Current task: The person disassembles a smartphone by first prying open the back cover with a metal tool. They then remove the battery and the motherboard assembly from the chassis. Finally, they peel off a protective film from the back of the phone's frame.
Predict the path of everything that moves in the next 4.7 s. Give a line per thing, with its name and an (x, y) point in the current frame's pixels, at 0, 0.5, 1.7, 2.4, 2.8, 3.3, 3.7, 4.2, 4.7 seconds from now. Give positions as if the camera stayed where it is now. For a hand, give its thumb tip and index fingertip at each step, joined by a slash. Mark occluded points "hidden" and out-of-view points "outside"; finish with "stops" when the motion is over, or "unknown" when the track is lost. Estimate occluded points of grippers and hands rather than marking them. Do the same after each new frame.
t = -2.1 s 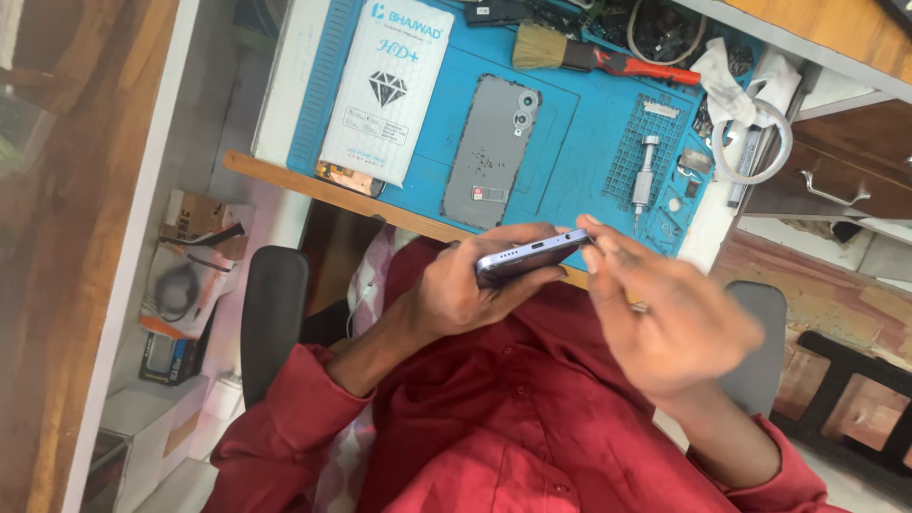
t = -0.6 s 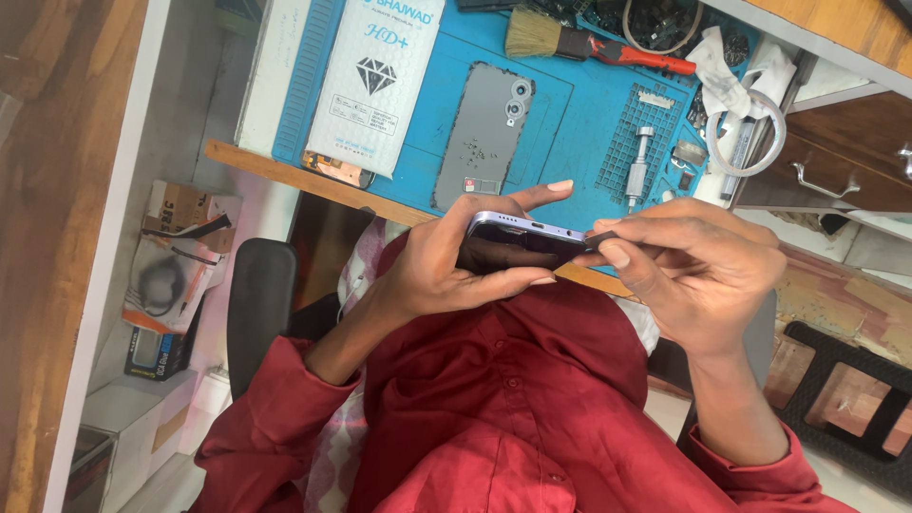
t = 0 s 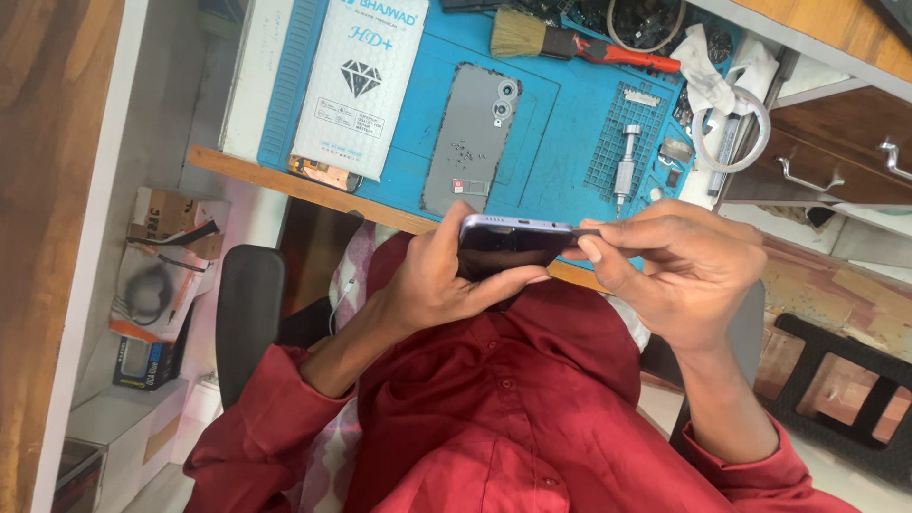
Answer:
smartphone body with screen and battery: (513, 245) (529, 254) (589, 179) (482, 186) (488, 152) (498, 158) (489, 158) (482, 159) (452, 164)
small dark pry pick: (586, 234) (588, 246) (759, 228) (645, 200) (592, 186) (593, 192) (579, 200) (572, 209) (567, 209)
lavender phone mid-frame: (519, 225) (539, 239) (592, 130) (484, 171) (491, 140) (503, 144) (492, 144) (485, 145) (453, 155)
left hand: (536, 280)/(501, 222) (535, 291)/(497, 250) (473, 164)/(478, 131) (470, 138)/(488, 166) (490, 116)/(492, 124) (505, 125)/(501, 119) (501, 126)/(491, 117) (496, 134)/(484, 123) (501, 154)/(399, 102)
right hand: (591, 235)/(607, 225) (599, 254)/(613, 237) (634, 232)/(719, 234) (641, 193)/(633, 210) (589, 197)/(597, 171) (597, 206)/(616, 184) (583, 215)/(598, 202) (575, 217)/(592, 213) (569, 219)/(585, 221)

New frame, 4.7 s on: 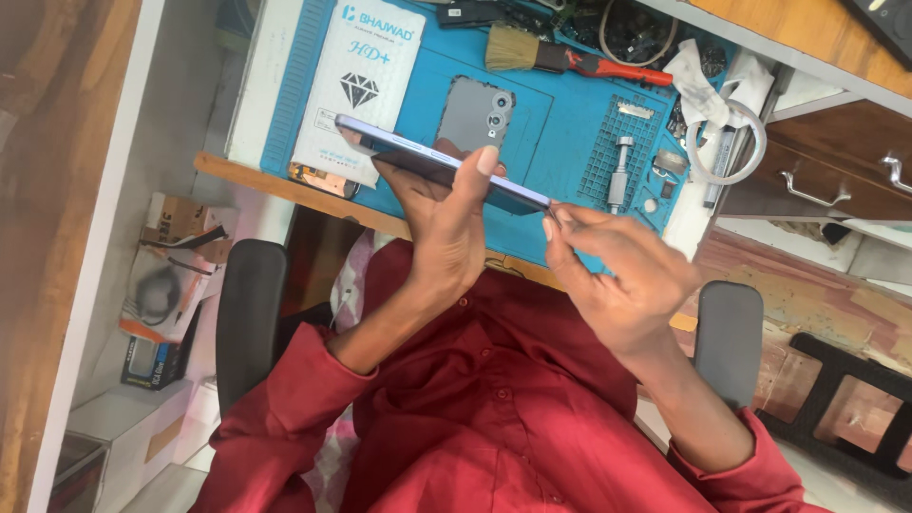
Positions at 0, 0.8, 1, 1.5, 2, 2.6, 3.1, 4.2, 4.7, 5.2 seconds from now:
smartphone body with screen and battery: (442, 168) (430, 175) (432, 180) (421, 159) (418, 151) (419, 155) (417, 166) (476, 187) (476, 209) (485, 212)
small dark pry pick: (551, 212) (545, 216) (545, 217) (555, 236) (543, 207) (536, 212) (530, 218) (550, 208) (548, 221) (555, 235)
lavender phone mid-frame: (443, 160) (431, 167) (434, 175) (438, 146) (432, 139) (432, 142) (434, 152) (509, 159) (477, 152) (486, 154)
left hand: (488, 159)/(392, 108) (471, 160)/(399, 120) (479, 175)/(371, 131) (486, 177)/(360, 113) (479, 159)/(381, 98) (479, 156)/(379, 94) (485, 168)/(380, 116) (492, 168)/(456, 129) (499, 214)/(454, 178) (506, 211)/(464, 170)
right hand: (553, 222)/(569, 224) (545, 228)/(558, 224) (542, 225)/(553, 227) (561, 241)/(569, 242) (551, 214)/(558, 193) (546, 220)/(554, 203) (538, 228)/(542, 213) (556, 219)/(568, 200) (546, 223)/(560, 213) (559, 239)/(577, 230)

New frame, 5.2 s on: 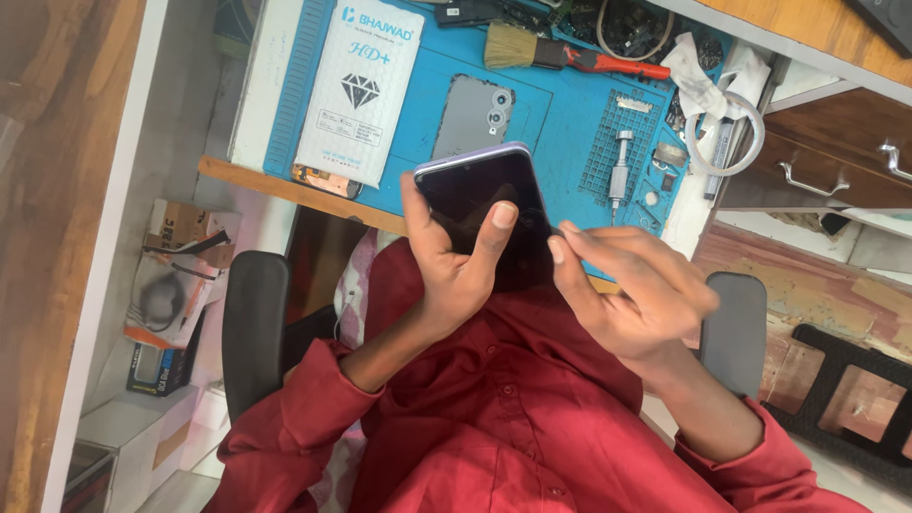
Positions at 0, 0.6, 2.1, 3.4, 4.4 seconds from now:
smartphone body with screen and battery: (484, 211) (474, 212) (509, 244) (516, 237) (527, 246)
small dark pry pick: (556, 232) (547, 239) (587, 224) (582, 203) (610, 207)
lavender phone mid-frame: (484, 152) (506, 173) (551, 245) (523, 173) (543, 191)
left hand: (506, 209)/(463, 169) (480, 191)/(440, 145) (531, 229)/(501, 176) (550, 234)/(524, 173) (556, 255)/(535, 200)
right hand: (560, 235)/(578, 226) (552, 244)/(571, 239) (599, 234)/(601, 215) (589, 213)/(597, 194) (617, 218)/(625, 200)

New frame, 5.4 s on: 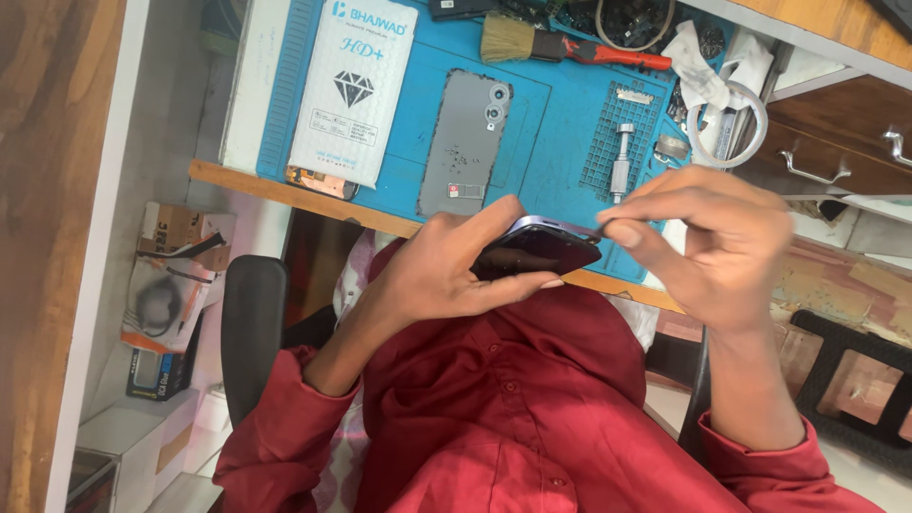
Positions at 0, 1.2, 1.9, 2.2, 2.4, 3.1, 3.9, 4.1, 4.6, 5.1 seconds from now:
smartphone body with screen and battery: (534, 248) (483, 257) (484, 259) (480, 267) (481, 270) (483, 269) stops
lavender phone mid-frame: (549, 228) (483, 257) (508, 265) (500, 276) (490, 275) (489, 274) (527, 276) (531, 269) (540, 257) (530, 247)
black motherboard cover: hidden (518, 200) (524, 208) (520, 212) (517, 219) (517, 213) (508, 200) (511, 197) stops
left hand: (549, 288)/(516, 240) (473, 187)/(568, 221) (492, 201)/(557, 212) (477, 202)/(549, 178) (469, 207)/(536, 166) (475, 208)/(532, 161) (480, 223)/(514, 249) (483, 216)/(522, 213) (484, 206)/(530, 177) (491, 193)/(535, 217)
right hand: (615, 226)/(624, 208) (539, 228)/(544, 180) (561, 209)/(563, 176) (560, 210)/(566, 186) (552, 214)/(558, 181) (510, 278)/(532, 230) (526, 237)/(542, 217) (530, 230)/(547, 211) (532, 228)/(542, 245) (535, 230)/(540, 217)

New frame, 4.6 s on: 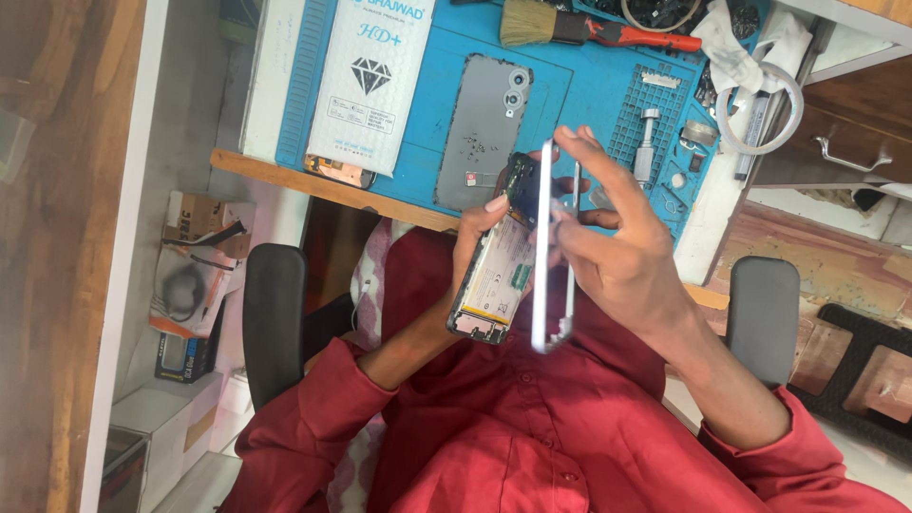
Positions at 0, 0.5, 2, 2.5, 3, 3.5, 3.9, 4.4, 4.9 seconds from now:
smartphone body with screen and battery: (499, 251) (502, 255) (451, 205) (423, 203) (358, 183) (378, 181) (395, 189) (444, 219) (422, 206)
lavender phone mid-frame: (556, 245) (547, 235) (546, 200) (512, 182) (496, 113) (467, 136) (467, 141) (447, 108) (447, 108)
black motherboard cover: (527, 185) (532, 184) (463, 140) (428, 137) (335, 115) (359, 117) (381, 131) (457, 150) (534, 89)
left hand: (499, 193)/(547, 165) (506, 180)/(552, 205) (441, 147)/(481, 101) (423, 170)/(459, 95) (307, 138)/(339, 71) (333, 133)/(370, 74) (359, 138)/(394, 82) (440, 174)/(475, 110) (381, 156)/(437, 85)
right hand: (548, 216)/(558, 234) (551, 218)/(557, 205) (580, 201)/(556, 166) (631, 153)/(557, 210) (533, 150)/(527, 182) (503, 161)/(509, 196) (501, 169)/(529, 199) (499, 175)/(495, 149) (561, 123)/(577, 117)

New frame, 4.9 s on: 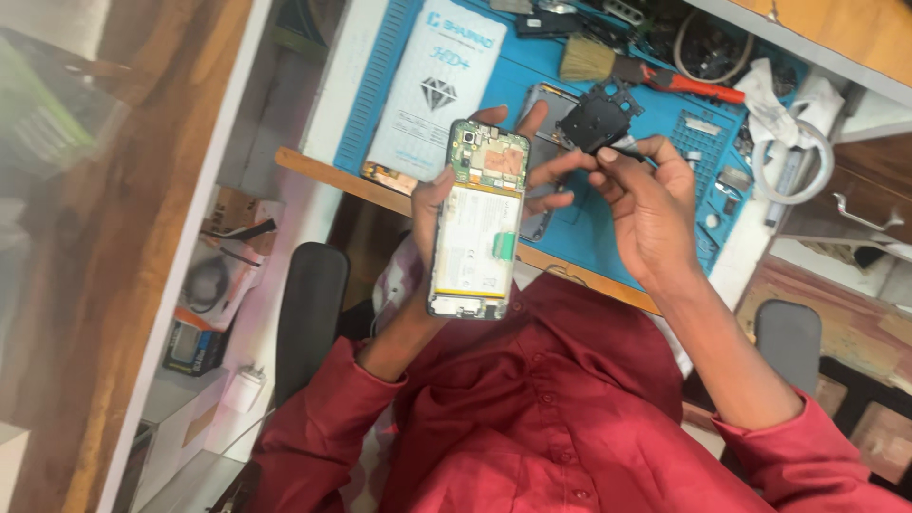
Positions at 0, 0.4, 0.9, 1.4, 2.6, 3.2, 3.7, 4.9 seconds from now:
smartphone body with screen and battery: (477, 221) (470, 220) (472, 220) (492, 231) (532, 236) (526, 239) (504, 219) (498, 212)
black motherboard cover: (597, 120) (577, 123) (557, 118) stops
left hand: (447, 169)/(504, 107) (436, 170)/(491, 111) (442, 168)/(501, 119) (454, 190)/(485, 111) (505, 192)/(540, 144) (510, 197)/(542, 151) (465, 182)/(494, 125) (472, 188)/(488, 128)
right hand: (609, 154)/(625, 149) (586, 157)/(609, 133) (538, 162)/(542, 129) (544, 239)/(532, 202) (559, 218)/(597, 195) (567, 222)/(557, 172) (540, 256)/(549, 236) (521, 236)/(534, 232)

